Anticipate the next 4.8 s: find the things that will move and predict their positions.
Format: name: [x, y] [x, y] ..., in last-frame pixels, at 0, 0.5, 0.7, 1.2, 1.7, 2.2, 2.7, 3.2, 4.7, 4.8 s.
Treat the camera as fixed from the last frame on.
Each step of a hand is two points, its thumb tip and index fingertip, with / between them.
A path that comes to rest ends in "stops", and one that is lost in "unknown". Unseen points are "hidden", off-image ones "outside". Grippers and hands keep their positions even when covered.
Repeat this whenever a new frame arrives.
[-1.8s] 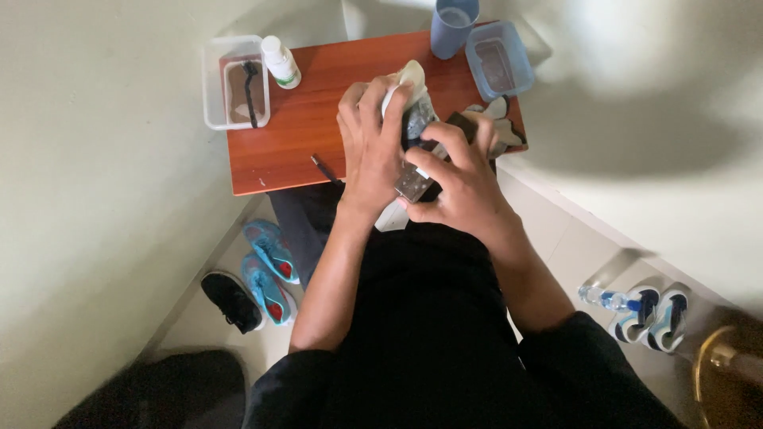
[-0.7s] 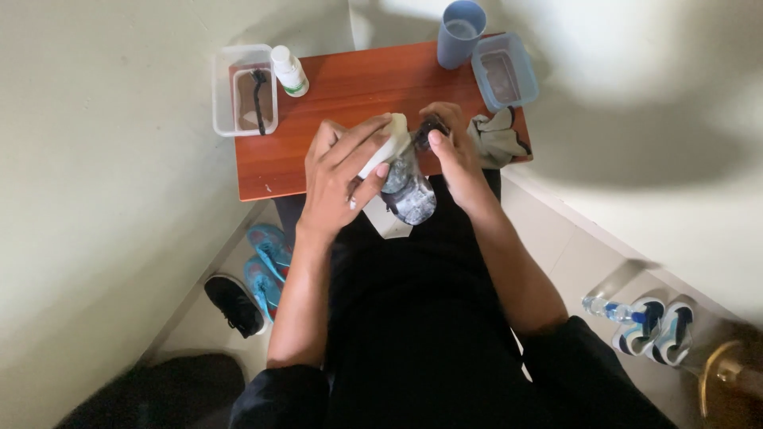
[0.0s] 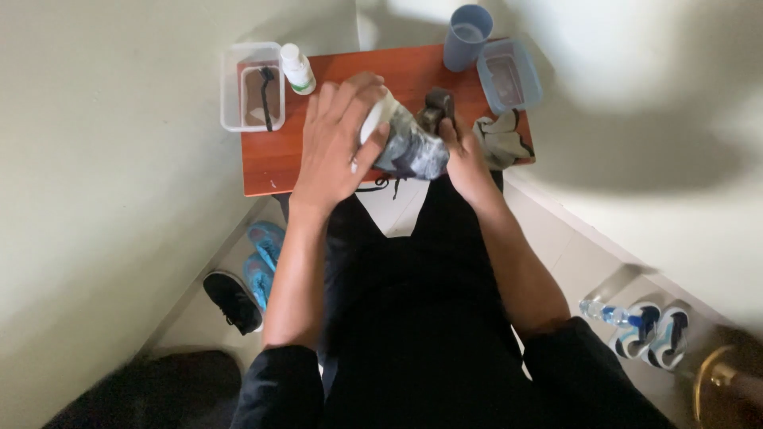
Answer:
black sneaker with white sole: [402, 138] [426, 104] [428, 99] [414, 99] [425, 101] [407, 92] [394, 94] [402, 101] [414, 100] [413, 97]
brown wooden shoe brush: [438, 112] [472, 111] [449, 111] [433, 87] [450, 106] [433, 125] [411, 135] [429, 107] [436, 129] [432, 144]
left hand: [384, 126]/[387, 96] [406, 99]/[419, 75] [420, 96]/[427, 76] [410, 103]/[412, 85] [417, 96]/[422, 80] [400, 82]/[398, 67] [374, 80]/[379, 71] [399, 93]/[406, 86] [405, 95]/[412, 83] [393, 87]/[403, 73]
right hand: [444, 120]/[426, 126] [462, 130]/[499, 83] [436, 127]/[471, 87] [424, 109]/[447, 67] [435, 124]/[468, 88] [417, 144]/[453, 112] [399, 153]/[424, 128] [414, 124]/[446, 85] [427, 148]/[453, 110] [421, 163]/[445, 129]

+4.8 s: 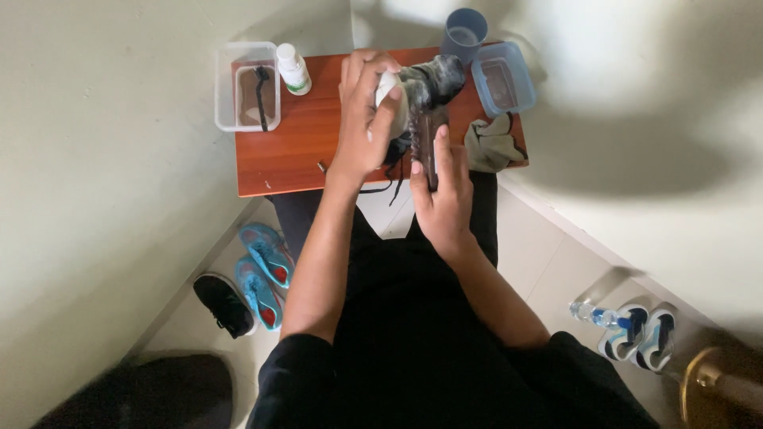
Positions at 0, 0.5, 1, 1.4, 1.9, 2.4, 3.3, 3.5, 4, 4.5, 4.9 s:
brown wooden shoe brush: [429, 145] [440, 86] [439, 94] [422, 129] [428, 119] [435, 101] [424, 135] [440, 88] [440, 111] [443, 72] [437, 116]
left hand: [392, 87]/[402, 74] [429, 117]/[417, 80] [422, 113]/[421, 81] [399, 99]/[411, 76] [399, 102]/[411, 79] [400, 107]/[412, 81] [397, 110]/[409, 84] [405, 116]/[411, 89] [404, 99]/[409, 91] [413, 104]/[416, 97] [399, 98]/[403, 89]
right hand: [418, 164]/[442, 131] [436, 111]/[453, 59] [433, 115]/[455, 67] [408, 152]/[441, 119] [410, 140]/[446, 112] [415, 122]/[453, 88] [408, 154]/[442, 125] [428, 104]/[456, 60] [417, 134]/[458, 92] [433, 91]/[459, 40] [421, 138]/[450, 98]

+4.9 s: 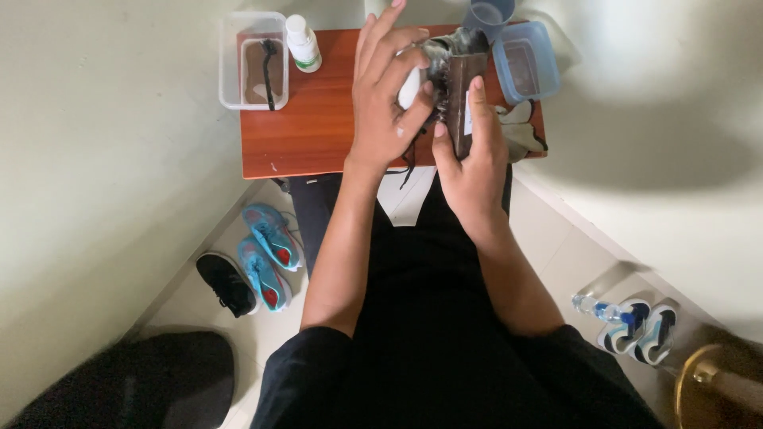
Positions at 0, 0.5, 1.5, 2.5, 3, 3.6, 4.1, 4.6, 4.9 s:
black sneaker with white sole: [432, 74] [435, 78] [438, 79] [450, 97] [449, 94] [430, 76] stops
brown wooden shoe brush: [463, 101] [474, 63] [475, 83] [489, 67] [486, 115] [438, 124] [456, 101] [469, 91] [443, 121]
left hand: [425, 80]/[428, 70] [439, 86]/[438, 80] [432, 86]/[433, 79] [451, 113]/[451, 93] [449, 109]/[443, 90] [418, 81]/[413, 79] [416, 77]/[411, 76] [424, 83]/[419, 76] [419, 78]/[413, 74]
right hand: [443, 124]/[478, 81] [461, 80]/[492, 32] [465, 106]/[498, 58] [475, 88]/[509, 41] [473, 137]/[505, 95] [416, 145]/[458, 120] [427, 122]/[475, 95] [443, 112]/[492, 81] [422, 144]/[462, 116]

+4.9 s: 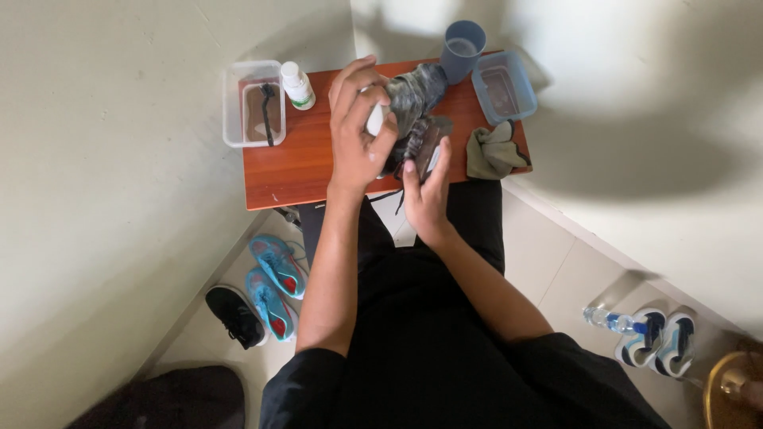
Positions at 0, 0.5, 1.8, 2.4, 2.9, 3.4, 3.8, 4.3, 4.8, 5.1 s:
black sneaker with white sole: [404, 105] [412, 105] [405, 114] [403, 105] [397, 104] [392, 107] [387, 106] [411, 108] [418, 107] [407, 108]
brown wooden shoe brush: [427, 145] [419, 156] [434, 144] [412, 145] [417, 131] [428, 125] [412, 155] [422, 153] [420, 141] [410, 155]
left hand: [393, 110]/[389, 107] [398, 110]/[397, 109] [390, 127]/[387, 116] [384, 115]/[380, 105] [376, 116]/[373, 109] [377, 116]/[372, 109] [367, 112]/[367, 108] [400, 115]/[399, 108] [402, 109]/[411, 92] [388, 104]/[398, 94]
right hand: [409, 167]/[445, 139] [399, 175]/[433, 151] [422, 163]/[450, 128] [394, 168]/[430, 142] [397, 154]/[434, 123] [407, 148]/[444, 123] [399, 178]/[428, 152] [401, 171]/[435, 149] [402, 157]/[438, 135] [391, 168]/[423, 156]

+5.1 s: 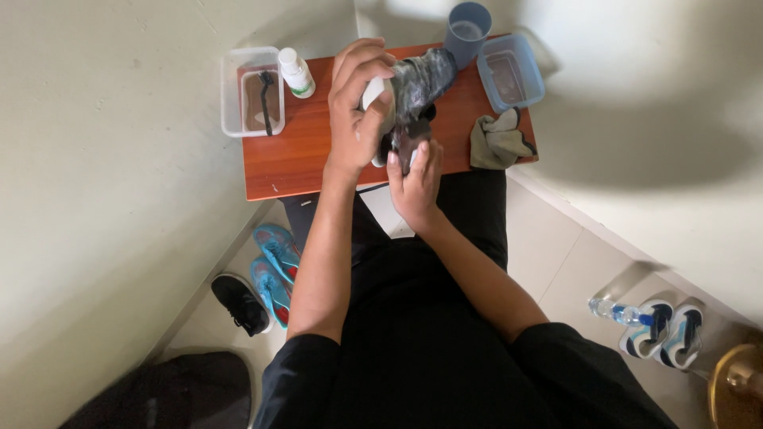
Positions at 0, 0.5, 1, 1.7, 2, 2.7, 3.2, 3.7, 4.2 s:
brown wooden shoe brush: [411, 143] [406, 150] [417, 134] [412, 136] [431, 109] [420, 99] [417, 131] [420, 139] [426, 130]
left hand: [386, 90]/[396, 78] [380, 82]/[393, 75] [383, 86]/[394, 81] [375, 74]/[379, 74] [380, 82]/[384, 78] [388, 99]/[394, 89] [365, 91]/[374, 84] [372, 95]/[375, 92] [382, 95]/[384, 93]
right hand: [392, 157]/[424, 143] [392, 159]/[415, 146] [398, 148]/[435, 134] [396, 148]/[425, 131] [409, 130]/[450, 109] [405, 124]/[436, 88] [398, 149]/[434, 128] [400, 160]/[436, 132] [404, 154]/[448, 125]

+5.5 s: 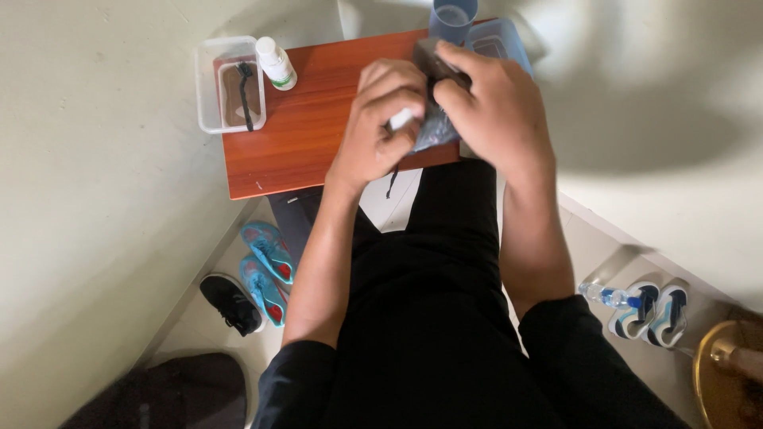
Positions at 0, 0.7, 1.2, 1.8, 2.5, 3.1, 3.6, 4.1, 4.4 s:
black sneaker with white sole: [427, 122] [392, 85] [390, 87] [397, 87] [398, 90] [395, 91] [397, 95] [404, 98] [399, 84]
brown wooden shoe brush: [440, 67] [415, 125] [437, 85] [443, 83] [438, 104] [428, 119] [434, 121] [448, 108] [415, 132]
left hand: [413, 123]/[418, 120] [370, 83]/[370, 84] [370, 90]/[371, 87] [386, 85]/[391, 78] [382, 87]/[381, 95] [375, 96]/[376, 97] [380, 100]/[381, 101] [392, 104]/[392, 104] [383, 89]/[381, 89]
right hand: [451, 85]/[437, 46] [393, 154]/[433, 124] [410, 116]/[460, 75] [419, 112]/[467, 80] [409, 129]/[456, 101] [403, 141]/[445, 114] [403, 143]/[453, 119] [419, 134]/[469, 107] [391, 156]/[432, 131]

